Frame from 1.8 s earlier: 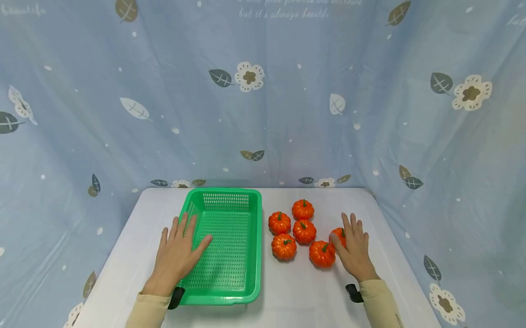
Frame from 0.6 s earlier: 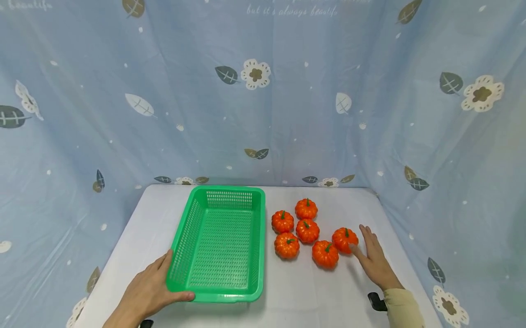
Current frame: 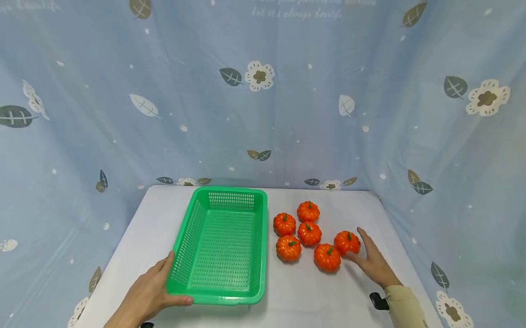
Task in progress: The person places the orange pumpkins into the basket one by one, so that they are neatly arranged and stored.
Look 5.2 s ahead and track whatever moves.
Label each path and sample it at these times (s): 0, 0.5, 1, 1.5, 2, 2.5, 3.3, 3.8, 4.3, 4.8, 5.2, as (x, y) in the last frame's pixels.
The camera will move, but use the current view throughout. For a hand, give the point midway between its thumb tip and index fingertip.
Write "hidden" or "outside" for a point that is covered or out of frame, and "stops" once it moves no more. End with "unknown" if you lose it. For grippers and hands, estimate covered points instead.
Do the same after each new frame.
small orange pumpkin: (347, 244) (348, 245) (347, 245) (346, 243) (349, 232) (330, 225) (283, 234) (252, 254) (233, 239) (211, 240) (204, 250)
right hand: (352, 241) (347, 243) (347, 245) (346, 243) (351, 232) (329, 227) (280, 238) (248, 258) (228, 244) (206, 243) (199, 253)

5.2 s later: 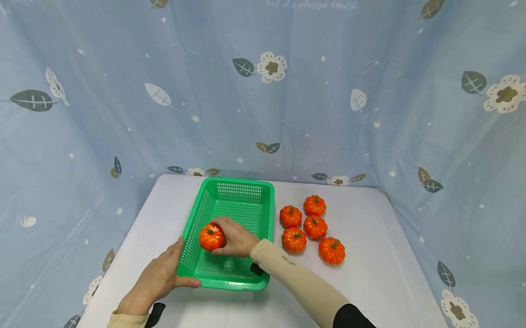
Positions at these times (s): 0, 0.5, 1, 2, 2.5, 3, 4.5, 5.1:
small orange pumpkin: (212, 238) (208, 245) (206, 252) stops
right hand: (207, 241) (204, 248) (202, 256) (203, 253) (203, 245) (211, 236) (254, 234) (281, 233)

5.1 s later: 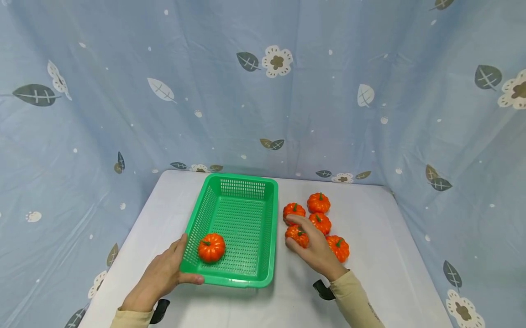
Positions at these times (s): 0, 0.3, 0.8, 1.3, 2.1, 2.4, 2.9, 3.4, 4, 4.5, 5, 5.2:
right hand: (285, 231) (301, 233) (336, 233) (351, 238) (360, 235) (352, 239) (342, 243) (338, 245) (335, 250) (337, 249) (340, 247) (344, 246)

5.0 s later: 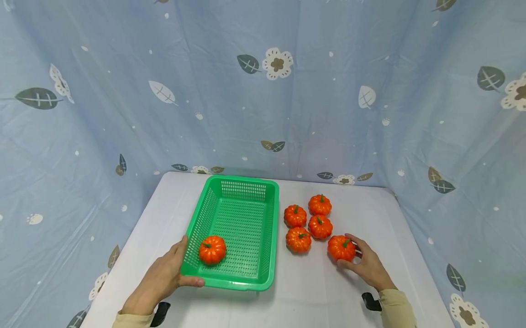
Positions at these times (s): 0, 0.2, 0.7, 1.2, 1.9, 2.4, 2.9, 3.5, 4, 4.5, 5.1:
small orange pumpkin: (341, 249) (344, 248) (345, 246) (336, 242) (317, 241) (306, 238) (296, 231) (281, 227) (269, 228) (256, 230) (243, 236)
right hand: (341, 250) (345, 249) (346, 247) (337, 244) (317, 244) (305, 239) (295, 233) (279, 229) (266, 229) (253, 231) (238, 237)

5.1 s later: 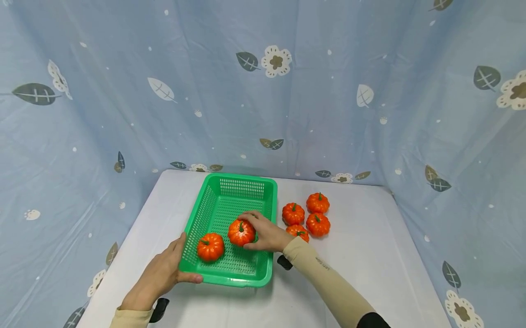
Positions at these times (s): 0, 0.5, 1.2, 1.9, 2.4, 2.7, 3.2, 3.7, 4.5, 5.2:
small orange pumpkin: (242, 233) (237, 234) (236, 243) (239, 250) stops
right hand: (237, 234) (233, 237) (233, 245) (235, 252) (235, 253) (234, 253) (231, 251) (236, 237) (272, 222) (292, 235)

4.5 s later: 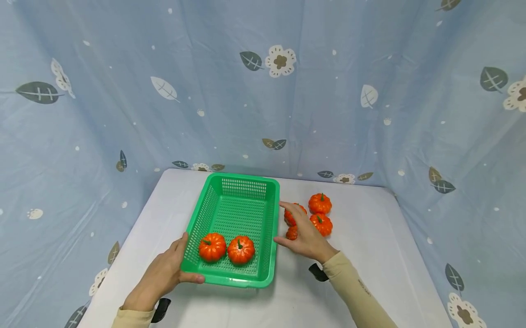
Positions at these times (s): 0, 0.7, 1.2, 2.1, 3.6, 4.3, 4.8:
small orange pumpkin: (296, 236) (296, 236) (298, 239) (293, 244) (294, 226) (279, 217) (266, 201)
right hand: (274, 223) (295, 236) (296, 244) (292, 247) (295, 230) (279, 220) (266, 204)

